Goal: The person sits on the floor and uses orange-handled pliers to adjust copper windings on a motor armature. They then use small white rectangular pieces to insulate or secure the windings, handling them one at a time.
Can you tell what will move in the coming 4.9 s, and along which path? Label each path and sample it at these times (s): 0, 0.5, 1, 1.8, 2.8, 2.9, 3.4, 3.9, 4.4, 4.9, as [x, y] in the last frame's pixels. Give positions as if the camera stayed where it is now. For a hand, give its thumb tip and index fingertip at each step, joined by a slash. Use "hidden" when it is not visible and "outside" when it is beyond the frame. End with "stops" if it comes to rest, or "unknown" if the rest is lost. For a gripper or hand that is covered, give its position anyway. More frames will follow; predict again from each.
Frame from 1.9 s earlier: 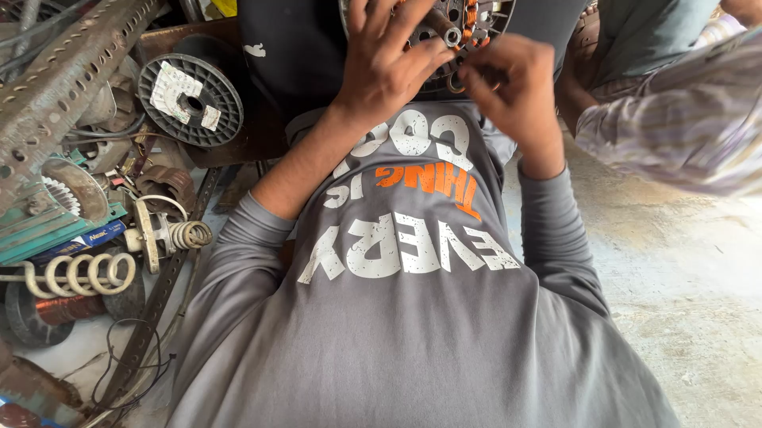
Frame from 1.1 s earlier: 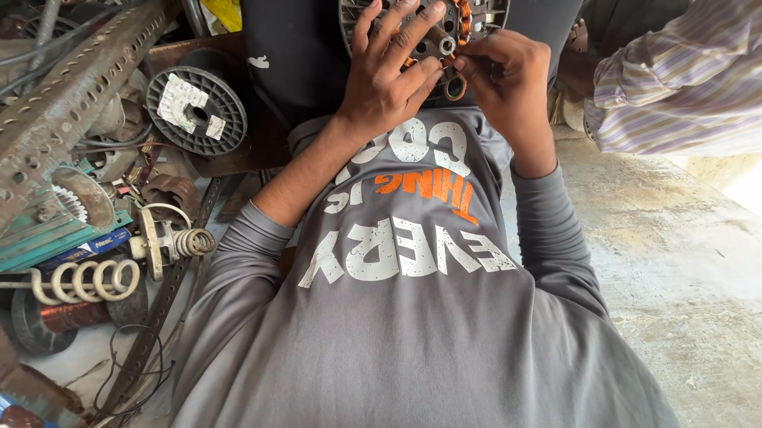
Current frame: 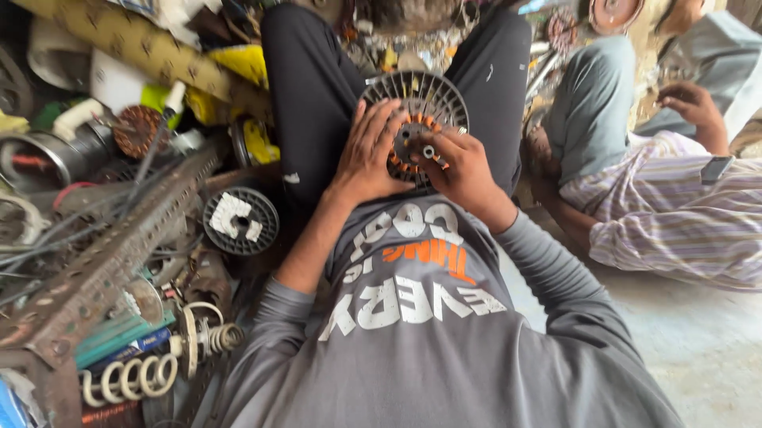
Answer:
copper-wound motor armature with shaft: [414, 146] [393, 138] [410, 149] [411, 161] [414, 159] [414, 160] [414, 160] [413, 158] [411, 157] [408, 155]
left hand: [415, 184]/[404, 111] [411, 191]/[375, 90] [431, 207]/[392, 99] [425, 222]/[404, 110] [426, 225]/[403, 112] [426, 226]/[404, 113] [425, 225]/[408, 113] [424, 223]/[401, 112] [424, 223]/[401, 111] [420, 220]/[396, 109]
right hand: [418, 159]/[417, 144] [460, 130]/[446, 119] [423, 189]/[429, 171] [440, 192]/[446, 170] [424, 195]/[432, 183] [426, 196]/[431, 185] [450, 198]/[453, 170] [425, 205]/[425, 188] [422, 189]/[431, 178] [441, 185]/[440, 174]

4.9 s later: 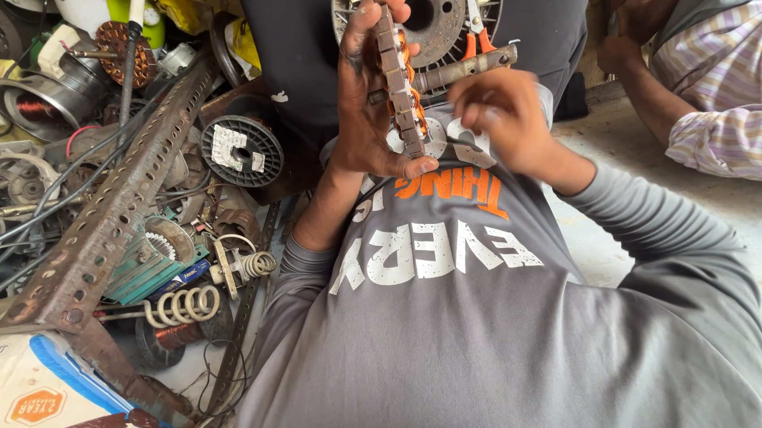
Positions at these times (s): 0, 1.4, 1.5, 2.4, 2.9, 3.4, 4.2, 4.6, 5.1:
right hand: [456, 112]/[455, 94] [450, 134]/[461, 99] [439, 119]/[446, 103] [436, 124]/[450, 118] [437, 124]/[446, 121] [445, 125]/[449, 117] [435, 110]/[441, 121] [441, 115]/[453, 101] [442, 130]/[454, 104]

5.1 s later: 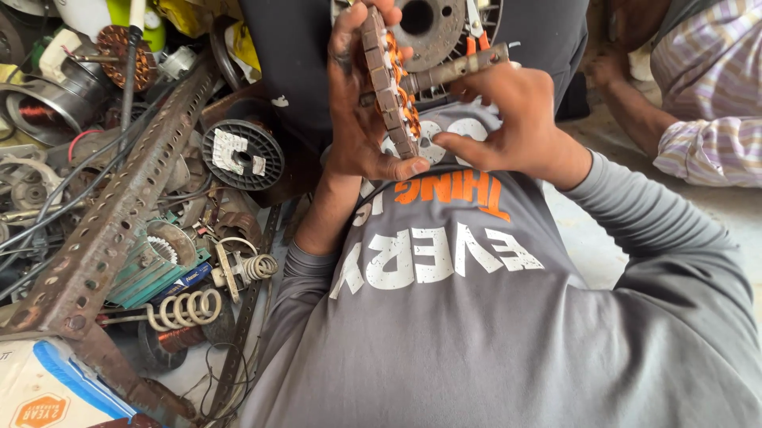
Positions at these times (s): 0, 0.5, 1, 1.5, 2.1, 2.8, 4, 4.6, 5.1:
left hand: [419, 163]/[357, 19] [421, 161]/[354, 15] [421, 162]/[355, 16] [421, 163]/[358, 18] [422, 160]/[358, 16] [420, 158]/[354, 16] [422, 163]/[354, 15] [434, 156]/[360, 3] [432, 166]/outside
right hand: [438, 129]/[449, 103] [440, 124]/[431, 129] [432, 137]/[433, 127] [433, 116]/[440, 109] [436, 111]/[444, 100] [443, 123]/[465, 86] [439, 129]/[450, 99] [458, 121]/[455, 116] [439, 104]/[436, 99]

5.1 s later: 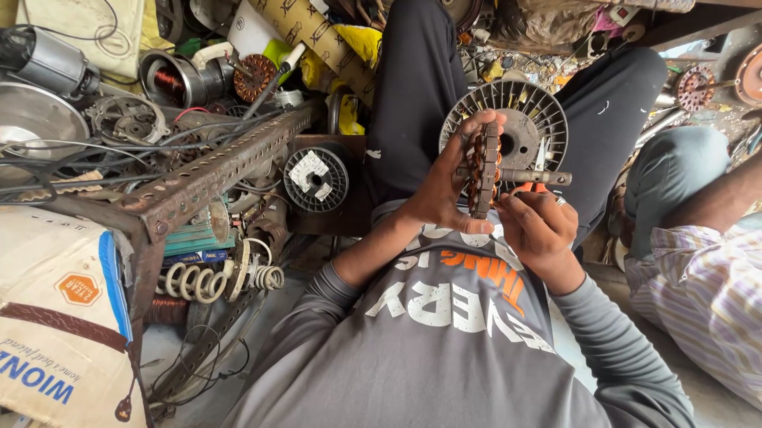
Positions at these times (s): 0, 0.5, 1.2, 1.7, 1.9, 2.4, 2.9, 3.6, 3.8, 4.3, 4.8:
copper-wound motor armature with shaft: [485, 170] [477, 157] [480, 161] [481, 158] [482, 158] [470, 155] [461, 147] [458, 136] [473, 135] [482, 147] [480, 138]
orange-handled scissors: [537, 178] [537, 178] [537, 178] [537, 178] [545, 174] [542, 175] [507, 217] [552, 157] [540, 158] [516, 126] [516, 126]
left hand: [491, 229]/[489, 115] [484, 217]/[475, 108] [484, 220]/[479, 112] [485, 215]/[479, 109] [487, 215]/[475, 108] [490, 213]/[440, 111] [488, 203]/[423, 106] [462, 186]/[428, 88] [436, 150]/[478, 88] [433, 142]/[488, 121] [466, 177]/[461, 158]
right hand: [499, 199]/[504, 192] [487, 208]/[491, 195] [514, 206]/[509, 207] [517, 202]/[515, 203] [536, 195]/[546, 184] [529, 201]/[544, 170] [502, 248]/[504, 205] [537, 183]/[558, 162] [531, 183]/[539, 169] [495, 161]/[512, 141] [479, 163]/[490, 143]

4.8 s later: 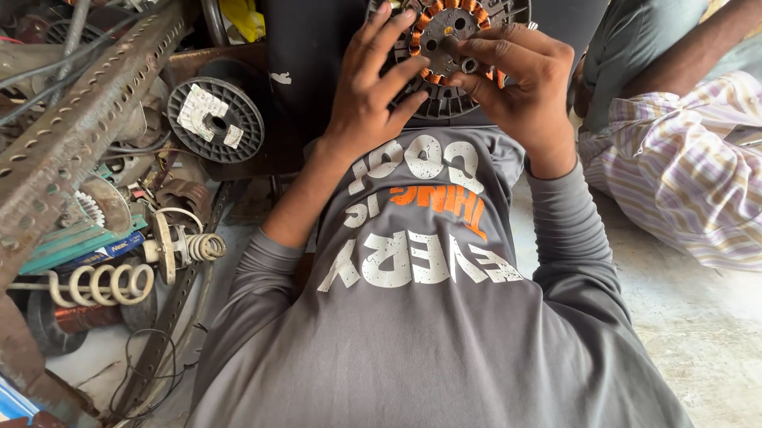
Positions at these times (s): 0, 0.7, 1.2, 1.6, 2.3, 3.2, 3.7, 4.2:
copper-wound motor armature with shaft: [448, 38] [451, 45] [449, 21] [446, 25] [448, 29] [452, 29] [464, 29] [460, 25]
orange-handled scissors: [498, 69] [501, 60] [505, 90] [488, 93] [488, 92] [484, 96] [516, 78] [520, 44]
left hand: [429, 92]/[421, 65] [479, 69]/[473, 39] [482, 50]/[470, 35] [440, 94]/outside [440, 85]/[459, 7] [448, 85]/[468, 16] [490, 49]/[481, 20] [473, 64]/[472, 24]
right hand: [451, 86]/[466, 52] [501, 86]/[516, 57] [544, 96]/[547, 92] [516, 104]/[526, 103] [509, 111]/[519, 109] [503, 118]/[513, 119] [558, 89]/[563, 84] [546, 67]/[558, 69]

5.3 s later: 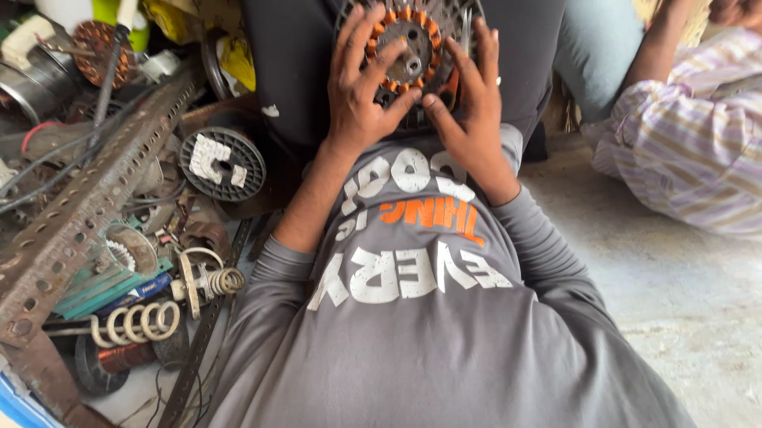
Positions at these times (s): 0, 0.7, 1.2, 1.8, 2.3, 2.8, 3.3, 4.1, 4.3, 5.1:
copper-wound motor armature with shaft: [402, 50] [403, 62] [391, 66] [391, 66] [391, 66] [391, 66] [391, 66] [391, 66] [398, 72] [386, 84]
left hand: [420, 90]/[403, 46] [424, 100]/[398, 47] [360, 22]/outside [379, 35]/[379, 22] [375, 34]/[376, 24] [358, 18]/outside [257, 14]/outside [249, 41]/[248, 0] [321, 74]/[293, 14] [407, 101]/[353, 39]
right hand: [430, 98]/[446, 47] [461, 83]/[467, 45] outside [423, 1]/outside outside outside [592, 18]/[550, 47] [461, 78]/[466, 39] [420, 65]/[421, 41] outside

